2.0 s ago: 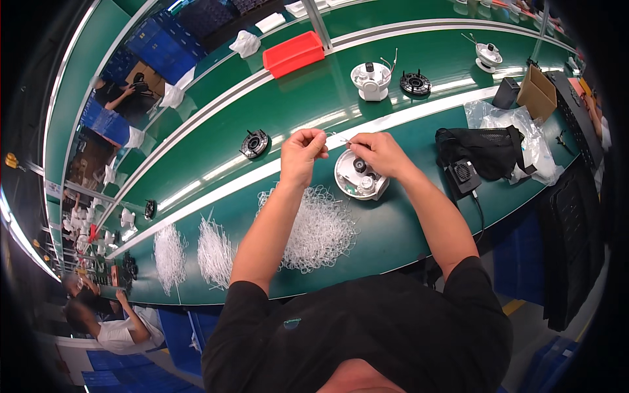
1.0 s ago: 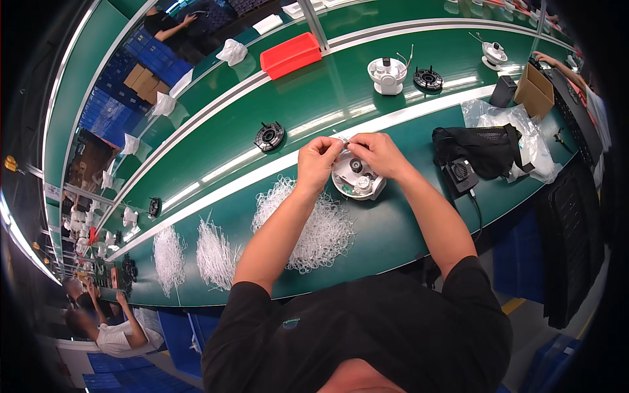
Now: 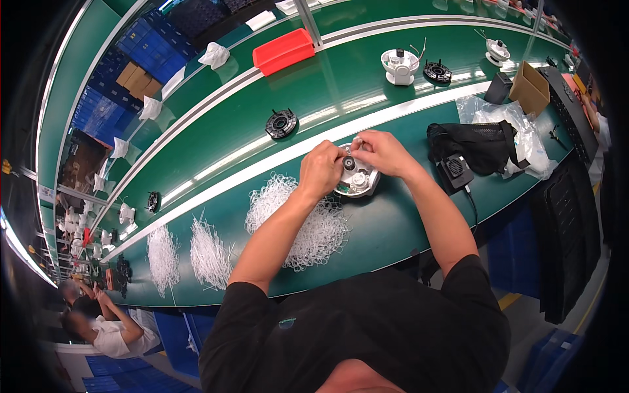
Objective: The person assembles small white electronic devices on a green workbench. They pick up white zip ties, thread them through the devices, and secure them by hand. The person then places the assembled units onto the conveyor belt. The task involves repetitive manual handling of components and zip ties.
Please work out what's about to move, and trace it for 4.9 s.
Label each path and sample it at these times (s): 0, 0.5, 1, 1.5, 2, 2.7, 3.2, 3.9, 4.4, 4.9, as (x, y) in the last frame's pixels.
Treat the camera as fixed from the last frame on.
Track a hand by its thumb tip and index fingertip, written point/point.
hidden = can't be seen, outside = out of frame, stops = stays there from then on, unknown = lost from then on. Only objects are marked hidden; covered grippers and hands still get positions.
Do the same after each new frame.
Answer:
white round electronic device: (355, 172) (354, 171) (347, 162) (259, 119) (243, 137) stops
white zip tie: hidden hidden hidden hidden hidden hidden hidden (238, 226) (248, 225) (251, 227)
left hand: (341, 160)/(344, 155) (337, 153)/(333, 152) (326, 153)/(329, 157) (251, 126)/(257, 129) (232, 154)/(234, 160) (207, 214)/(203, 217) (212, 212)/(210, 214) (228, 225)/(228, 221) (248, 226)/(249, 223) (244, 227)/(244, 223)
right hand: (356, 150)/(356, 147) (364, 155)/(362, 151) (385, 125)/(383, 129) (375, 137)/(377, 137) (380, 132)/(379, 128) (269, 375)/(256, 391) (229, 368)/(210, 385) (247, 229)/(246, 222) (253, 226)/(250, 223) (257, 227)/(253, 224)

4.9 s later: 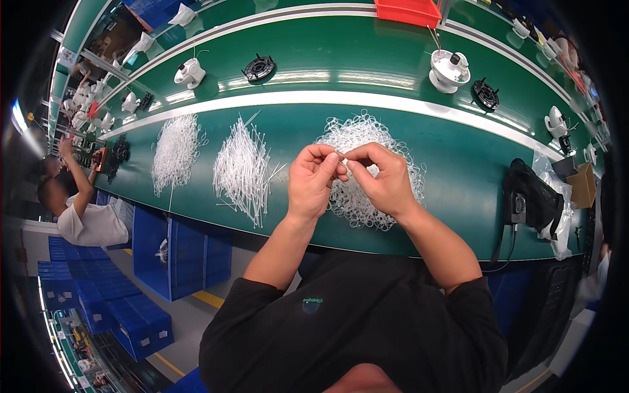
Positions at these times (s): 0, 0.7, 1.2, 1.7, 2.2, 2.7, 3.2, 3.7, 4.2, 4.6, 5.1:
white zip tie: hidden hidden hidden (261, 114) (343, 152) (354, 157) (349, 156) (349, 158) (354, 160) hidden hidden
left hand: (332, 154)/(332, 150) (344, 164)/(345, 159) (267, 129)/(261, 130) (272, 112)/(270, 115) (334, 147)/(333, 141) (349, 159)/(346, 153) (341, 152)/(338, 147) unknown
right hand: (354, 162)/(351, 156) (353, 161)/(354, 156) (368, 160)/(369, 148) (362, 160)/(364, 149) (351, 164)/(355, 157) (363, 154)/(367, 143) (359, 158)/(358, 154) (360, 162)/(359, 157) (362, 161)/(361, 156) (369, 158)/(372, 151) (371, 161)/(374, 158)

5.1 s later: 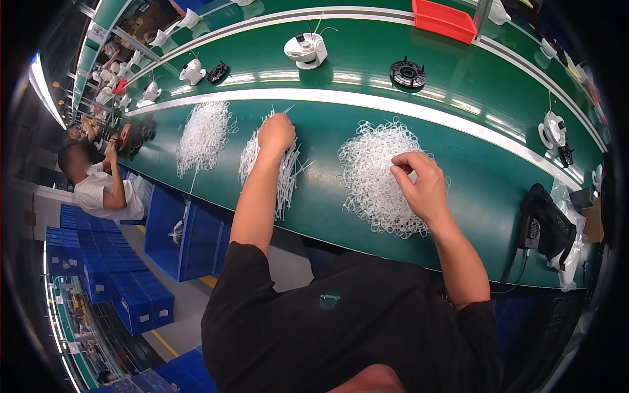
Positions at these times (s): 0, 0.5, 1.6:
white zip tie: hidden (300, 117) (390, 158)
left hand: (292, 128)/(287, 128) (294, 104)/(293, 106) (381, 160)/(381, 154)
right hand: (396, 168)/(399, 166) (390, 168)/(393, 162) (399, 156)/(404, 147)

